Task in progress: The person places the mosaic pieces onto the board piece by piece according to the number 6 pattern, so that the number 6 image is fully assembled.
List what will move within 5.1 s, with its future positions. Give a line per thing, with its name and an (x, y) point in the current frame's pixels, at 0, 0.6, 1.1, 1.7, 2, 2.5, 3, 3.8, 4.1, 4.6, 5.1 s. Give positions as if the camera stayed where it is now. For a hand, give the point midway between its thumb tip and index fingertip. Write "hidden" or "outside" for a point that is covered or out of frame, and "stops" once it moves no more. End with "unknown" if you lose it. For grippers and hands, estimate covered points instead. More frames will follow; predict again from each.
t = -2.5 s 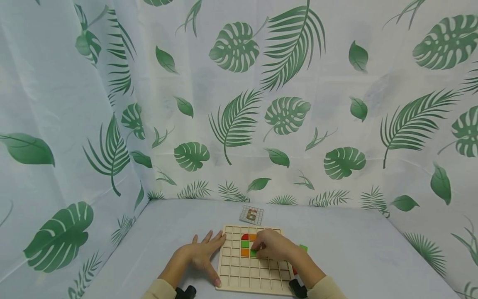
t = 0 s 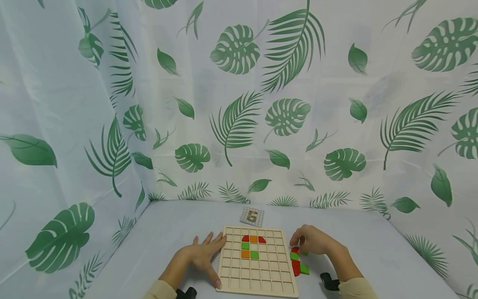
red quarter-circle tile: (295, 250) (295, 250) (295, 249) (290, 239) (282, 238) (272, 242) (266, 246) (263, 253) stops
right hand: (303, 249) (304, 250) (304, 250) (295, 239) (287, 238) (277, 240) (271, 243) (269, 251) (270, 253) (269, 255) (271, 251)

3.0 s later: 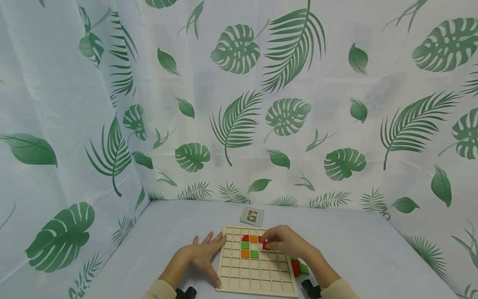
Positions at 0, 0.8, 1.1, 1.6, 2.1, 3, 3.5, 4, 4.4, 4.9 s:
red quarter-circle tile: (266, 246) (263, 253) stops
green square tile: (304, 268) (304, 268) (304, 268) (304, 268) (304, 268) (304, 268) (304, 268) (304, 268) (302, 266) (298, 257)
right hand: (271, 243) (269, 250) (270, 252) (269, 255) (271, 250) (293, 243) (307, 258) (310, 264) (311, 264) (305, 254)

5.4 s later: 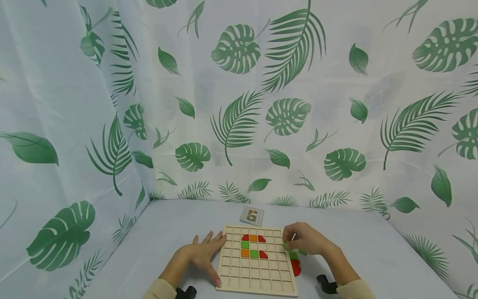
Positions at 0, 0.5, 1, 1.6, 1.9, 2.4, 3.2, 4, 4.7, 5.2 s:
green square tile: (287, 247) (269, 241) (254, 243) (247, 257) (244, 261) stops
right hand: (292, 244) (274, 239) (260, 242) (253, 255) (252, 258) (253, 262) (278, 239) (300, 241) (309, 248) (310, 249)

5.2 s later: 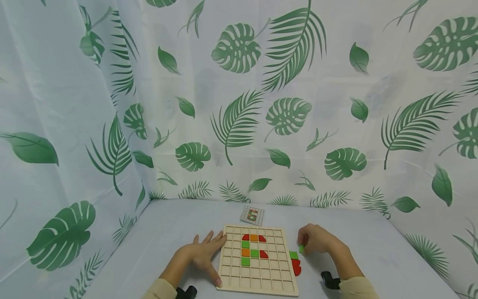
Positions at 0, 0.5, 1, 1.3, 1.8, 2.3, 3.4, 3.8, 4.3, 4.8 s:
green square tile: (302, 248) (296, 239) (279, 243) (272, 247) (265, 260) stops
right hand: (310, 249) (302, 239) (285, 241) (278, 245) (270, 255) (271, 259) (289, 247) (303, 261) (304, 263) (302, 259)

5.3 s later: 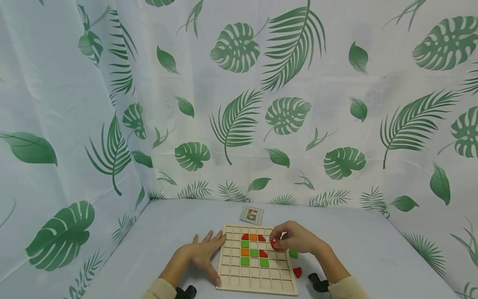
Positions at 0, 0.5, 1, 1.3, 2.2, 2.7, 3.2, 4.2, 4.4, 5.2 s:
red quarter-circle tile: (275, 245) (251, 257) (247, 268) stops
green square tile: (294, 253) (294, 253) (294, 253) (294, 253) (294, 253) (294, 253) (294, 253) (267, 254) (258, 262) (254, 271)
right hand: (280, 243) (257, 253) (253, 264) (250, 265) (251, 270) (265, 248) (292, 245) (275, 250) (266, 259) (262, 269)

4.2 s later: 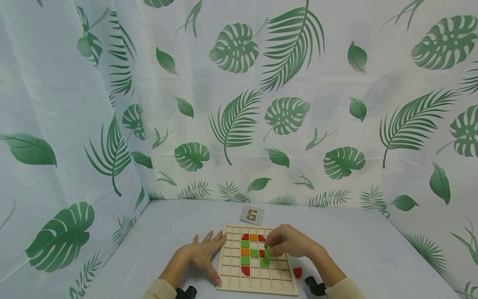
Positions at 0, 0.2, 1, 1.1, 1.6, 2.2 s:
green square tile: (267, 254) (258, 262) (254, 271) stops
right hand: (275, 250) (266, 259) (262, 269) (263, 267) (301, 263) unknown

